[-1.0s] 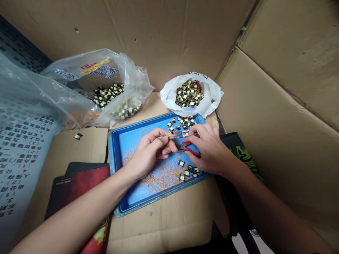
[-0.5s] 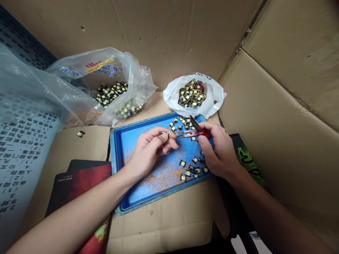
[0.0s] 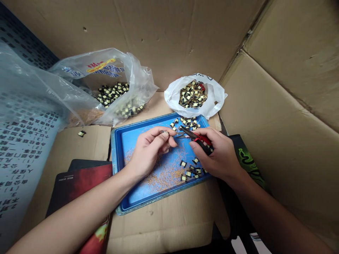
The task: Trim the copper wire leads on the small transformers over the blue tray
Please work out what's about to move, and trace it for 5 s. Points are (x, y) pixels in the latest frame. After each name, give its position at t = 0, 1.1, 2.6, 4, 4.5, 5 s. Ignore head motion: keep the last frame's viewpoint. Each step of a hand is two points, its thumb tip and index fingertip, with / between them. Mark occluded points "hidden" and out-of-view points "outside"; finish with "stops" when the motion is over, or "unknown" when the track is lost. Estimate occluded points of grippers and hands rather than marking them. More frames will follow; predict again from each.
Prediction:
red and black pliers: (198, 139) (193, 143) (196, 143) (196, 143) (196, 143) (206, 133)
right hand: (193, 143)/(193, 137) (189, 148)/(188, 140) (190, 149)/(190, 141) (191, 148)/(191, 142) (191, 148)/(192, 142) (196, 139)/(198, 137)

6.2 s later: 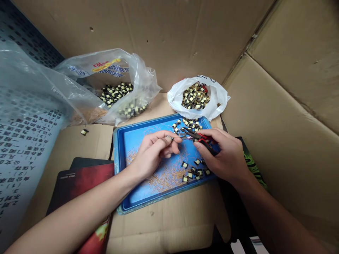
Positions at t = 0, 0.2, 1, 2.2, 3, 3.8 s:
red and black pliers: (200, 139) (200, 139) (198, 144) (198, 144) (196, 143) (202, 147)
small yellow and black transformer: (170, 138) (170, 139) (170, 138) (172, 141) (180, 141) (193, 145)
left hand: (174, 140)/(181, 142) (175, 140)/(181, 143) (174, 139)/(180, 141) (176, 142)/(182, 147) (182, 144)/(192, 134) (187, 152)/(183, 126)
right hand: (197, 143)/(197, 136) (197, 145)/(196, 137) (195, 151)/(194, 141) (194, 152)/(193, 141) (194, 144)/(192, 136) (194, 149)/(193, 144)

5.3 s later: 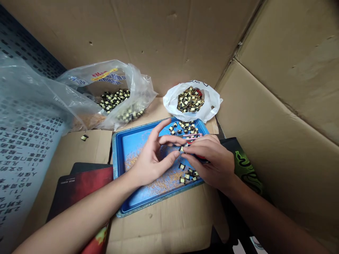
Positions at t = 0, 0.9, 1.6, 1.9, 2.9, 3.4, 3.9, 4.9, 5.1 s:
small yellow and black transformer: hidden hidden (171, 136) (171, 136) (173, 136) (187, 149) (182, 151) stops
left hand: (179, 153)/(171, 121) (179, 156)/(183, 144) unknown
right hand: (184, 154)/(184, 152) (184, 154)/(185, 145) (189, 149)/(188, 141) (191, 145)/(188, 137) (191, 145)/(187, 137) (189, 149)/(183, 145) (188, 150)/(178, 147) (184, 152)/(184, 153) (186, 151)/(188, 154)

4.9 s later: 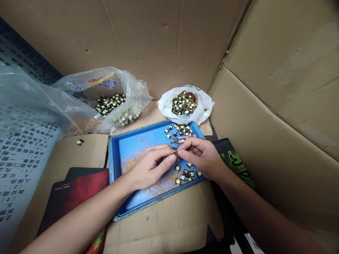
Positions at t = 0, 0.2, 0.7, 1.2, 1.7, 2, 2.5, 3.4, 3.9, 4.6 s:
red and black pliers: (190, 148) (190, 148) (190, 148) (190, 148) (190, 148) (190, 148) (190, 148) (190, 148) (189, 148) (182, 147)
small yellow and black transformer: (176, 155) (177, 154) (174, 149) (173, 148) (176, 156) (176, 156) (177, 162) (177, 163) (168, 147) (162, 141)
left hand: (177, 159)/(174, 167) (176, 159)/(180, 161) (173, 150)/(176, 153) (173, 149)/(172, 154) (178, 156)/(177, 161) (178, 156)/(176, 160) (181, 162)/(178, 167) (180, 163)/(177, 168) (168, 147)/(169, 152) (164, 144)/(165, 145)
right hand: (178, 153)/(178, 154) (180, 152)/(182, 155) (180, 154)/(179, 148) (180, 152)/(180, 155) (180, 156)/(174, 150) (180, 154)/(183, 160) (181, 158)/(189, 168) (182, 163)/(188, 169) (188, 152)/(185, 141) (181, 151)/(176, 147)

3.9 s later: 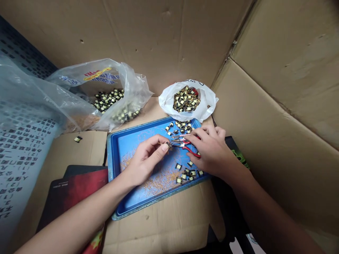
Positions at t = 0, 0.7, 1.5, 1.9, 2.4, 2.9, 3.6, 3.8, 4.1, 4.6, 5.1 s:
red and black pliers: (191, 147) (184, 146) (185, 146) (187, 145) (186, 145) (187, 146) (187, 156) (185, 153) stops
small yellow and black transformer: (168, 146) (163, 140) (165, 142) (165, 142) (166, 145) (165, 143) (170, 152) (174, 150) (174, 150) (174, 151) (171, 152)
left hand: (169, 146)/(170, 150) (165, 142)/(165, 143) (166, 145)/(166, 147) (166, 144)/(166, 147) (167, 147)/(168, 148) (166, 146)/(167, 148) (175, 152)/(171, 157) (175, 152)/(178, 153) (176, 151)/(175, 157) (179, 155)/(172, 162) (173, 157)/(166, 163)
right hand: (190, 151)/(186, 139) (183, 150)/(177, 146) (185, 146)/(179, 144) (184, 148)/(178, 144) (185, 148)/(179, 143) (184, 149)/(177, 143) (175, 155)/(172, 151) (175, 153)/(178, 152) (178, 153)/(179, 144) (182, 150)/(179, 151) (178, 154)/(178, 155)

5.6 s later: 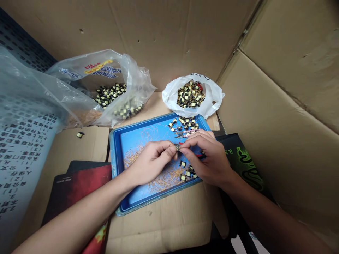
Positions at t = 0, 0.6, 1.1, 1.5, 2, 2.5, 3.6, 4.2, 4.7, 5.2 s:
left hand: (178, 147)/(173, 162) (177, 149)/(169, 160) (178, 147)/(169, 160) (177, 154)/(169, 163) (176, 147)/(166, 160) (177, 147)/(167, 161) (179, 146)/(180, 158) (180, 144)/(180, 157) (182, 148)/(181, 159) (180, 150)/(183, 158)
right hand: (182, 148)/(185, 153) (184, 150)/(184, 154) (185, 152)/(186, 155) (186, 151)/(187, 155) (191, 149)/(191, 151) (188, 149)/(187, 152) (186, 143)/(185, 144) (189, 149)/(187, 149) (189, 146)/(187, 146) (188, 147)/(188, 149)

